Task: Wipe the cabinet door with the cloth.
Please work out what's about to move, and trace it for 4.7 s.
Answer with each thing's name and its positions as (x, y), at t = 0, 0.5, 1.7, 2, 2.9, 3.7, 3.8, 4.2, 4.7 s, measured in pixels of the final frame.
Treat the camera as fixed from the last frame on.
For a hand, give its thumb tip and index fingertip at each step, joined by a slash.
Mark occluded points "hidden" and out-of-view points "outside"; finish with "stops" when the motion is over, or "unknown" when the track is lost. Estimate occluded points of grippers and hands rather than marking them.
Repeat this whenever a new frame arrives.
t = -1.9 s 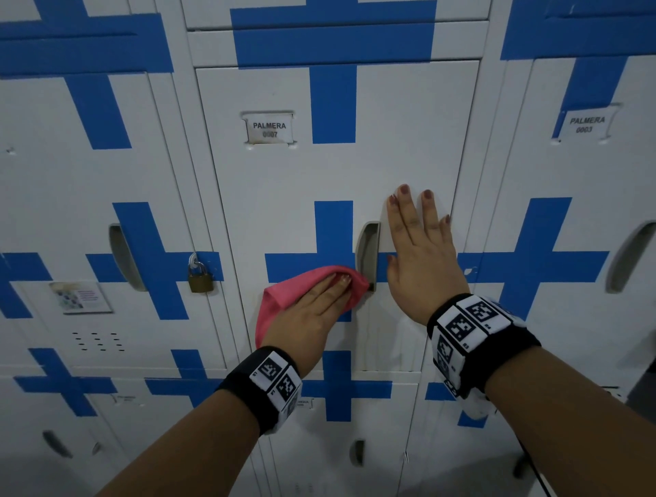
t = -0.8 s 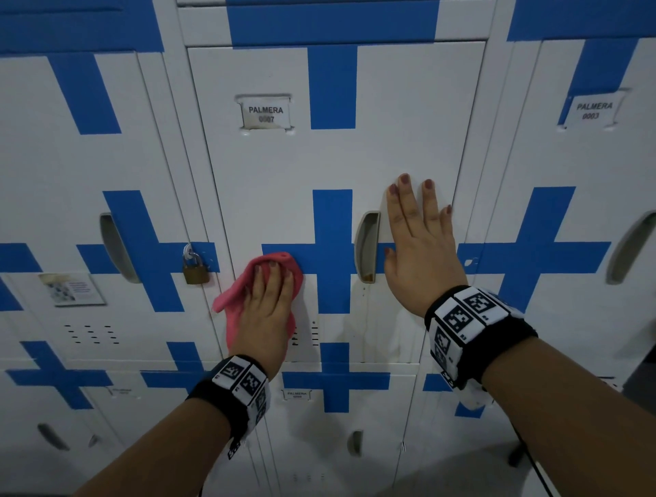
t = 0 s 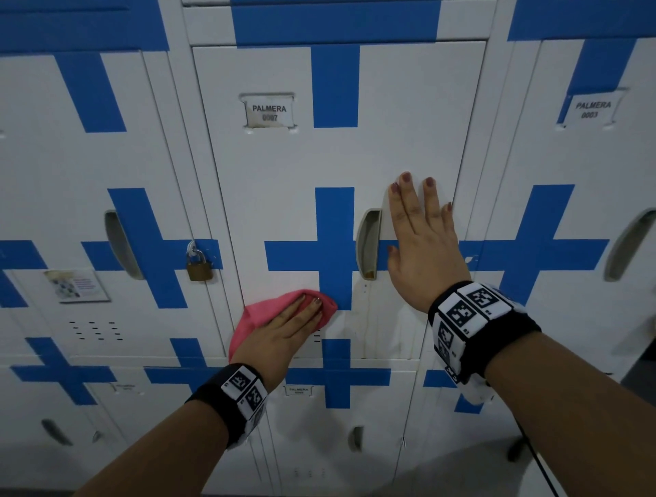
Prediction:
pink cloth: (275, 316) (253, 297) (264, 340) (266, 350) (269, 364) (287, 344) (287, 346) (288, 369) (289, 317)
left hand: (269, 372)/(312, 316) (274, 352)/(261, 271) (260, 382)/(279, 332) (260, 395)/(284, 348) (270, 370)/(260, 323) (283, 379)/(297, 332) (282, 382)/(297, 338) (293, 401)/(301, 348) (315, 357)/(304, 287)
right hand: (396, 248)/(397, 185) (396, 247)/(398, 186) (396, 249)/(397, 186) (397, 248)/(397, 186) (397, 248)/(397, 187) (390, 245)/(397, 187) (387, 247)/(395, 192) (388, 252)/(394, 195) (395, 267)/(399, 212)

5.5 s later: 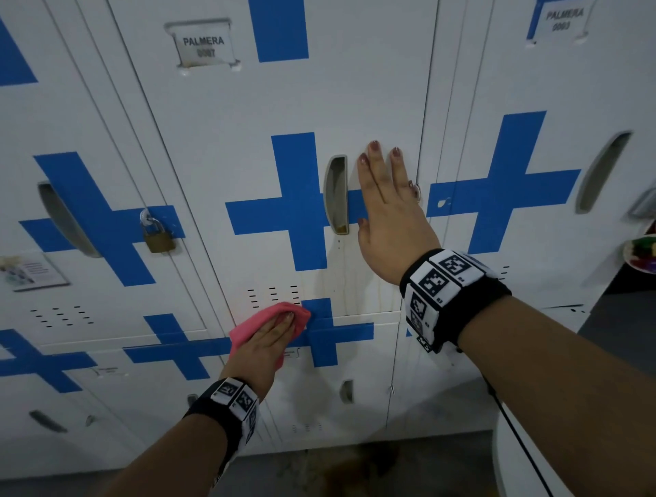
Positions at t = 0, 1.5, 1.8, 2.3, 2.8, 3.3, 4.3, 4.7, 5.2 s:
pink cloth: (266, 325) (268, 314) (273, 321) (329, 339) (365, 348) (371, 277) (343, 222) (351, 246) (374, 268)
left hand: (279, 355)/(290, 310) (273, 337)/(310, 310) (286, 343)/(319, 319) (320, 315)/(338, 297) (335, 272)/(374, 273) (302, 260)/(286, 185) (301, 274)/(279, 180) stops
right hand: (367, 220)/(365, 158) (366, 222)/(365, 158) (367, 222)/(365, 158) (368, 225)/(369, 180) (342, 298)/(357, 270) (357, 249)/(354, 223) (333, 257)/(313, 204) (340, 275)/(317, 226) (374, 307)/(347, 261)

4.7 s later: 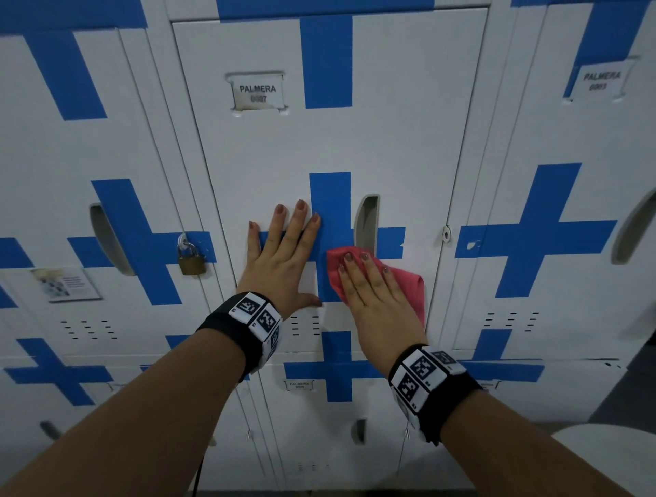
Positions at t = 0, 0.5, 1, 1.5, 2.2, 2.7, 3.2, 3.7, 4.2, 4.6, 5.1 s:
pink cloth: (377, 282) (398, 305) (423, 255) (398, 285) (378, 314) (406, 329) (403, 304) (394, 332) (405, 329) (425, 273) (418, 269)
right hand: (364, 310)/(345, 260) (396, 345)/(371, 296) (405, 283)/(409, 226) (373, 311)/(389, 257) (374, 345)/(345, 300) (394, 354)/(360, 324) (410, 346)/(370, 291) (376, 359)/(342, 324) (392, 367)/(364, 330) (398, 327)/(412, 243) (406, 304)/(385, 247)

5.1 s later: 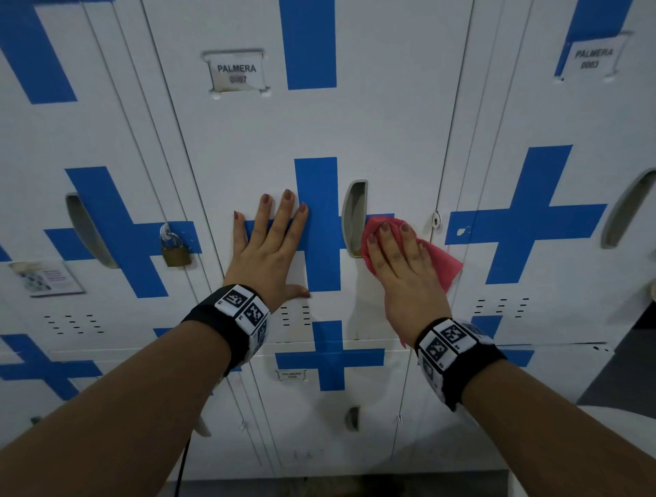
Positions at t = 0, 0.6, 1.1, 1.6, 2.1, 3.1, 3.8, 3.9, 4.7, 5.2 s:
pink cloth: (408, 256) (411, 311) (395, 353) (383, 212) (383, 226) (362, 288) (365, 233) (366, 234) (372, 247) (382, 263)
right hand: (396, 292)/(374, 234) (413, 353)/(375, 304) (389, 336)/(376, 299) (357, 236)/(362, 177) (344, 248)/(352, 198) (366, 265)/(347, 243) (339, 245)/(361, 183) (338, 247)/(361, 186) (334, 253)/(346, 192) (358, 289)/(345, 237)

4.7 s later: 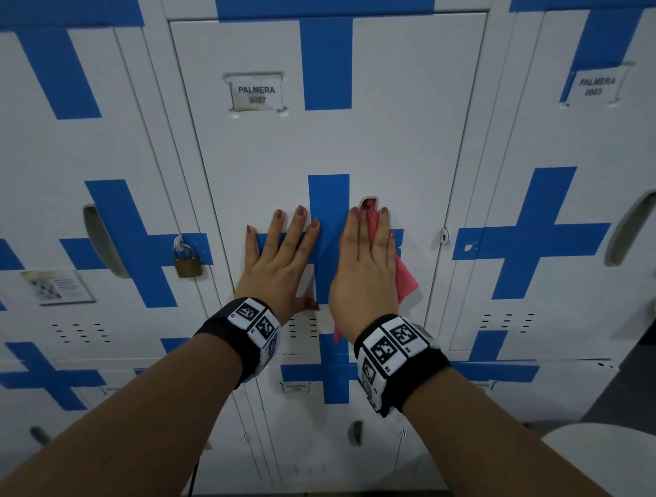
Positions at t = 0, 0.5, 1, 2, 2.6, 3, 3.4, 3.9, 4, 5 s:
pink cloth: (381, 261) (391, 277) (392, 290) (382, 258) (383, 266) (378, 316) (379, 315) (394, 237) (382, 246) (401, 294)
right hand: (344, 267)/(357, 208) (367, 303)/(354, 251) (353, 296)/(344, 247) (375, 253)/(370, 198) (374, 253)/(363, 205) (362, 290)/(347, 239) (370, 295)/(357, 249) (396, 210)/(397, 168) (378, 237)/(379, 185) (397, 328)/(366, 285)

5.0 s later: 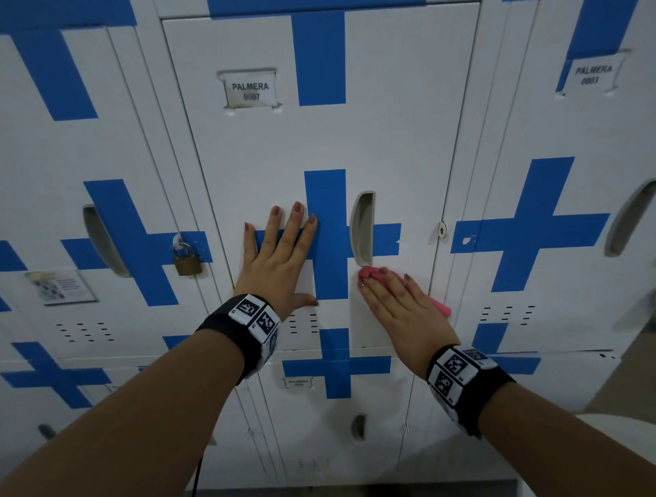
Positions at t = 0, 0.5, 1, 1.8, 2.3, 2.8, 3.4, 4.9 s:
pink cloth: (400, 288) (386, 285) (377, 235) (392, 260) (422, 281) (410, 299) (402, 323) (421, 326)
right hand: (397, 322)/(365, 280) (378, 264)/(366, 234) (364, 236)/(358, 182) (380, 295)/(347, 261) (414, 311)/(381, 273) (402, 345)/(377, 284) (401, 364)/(363, 320) (417, 306)/(425, 293)

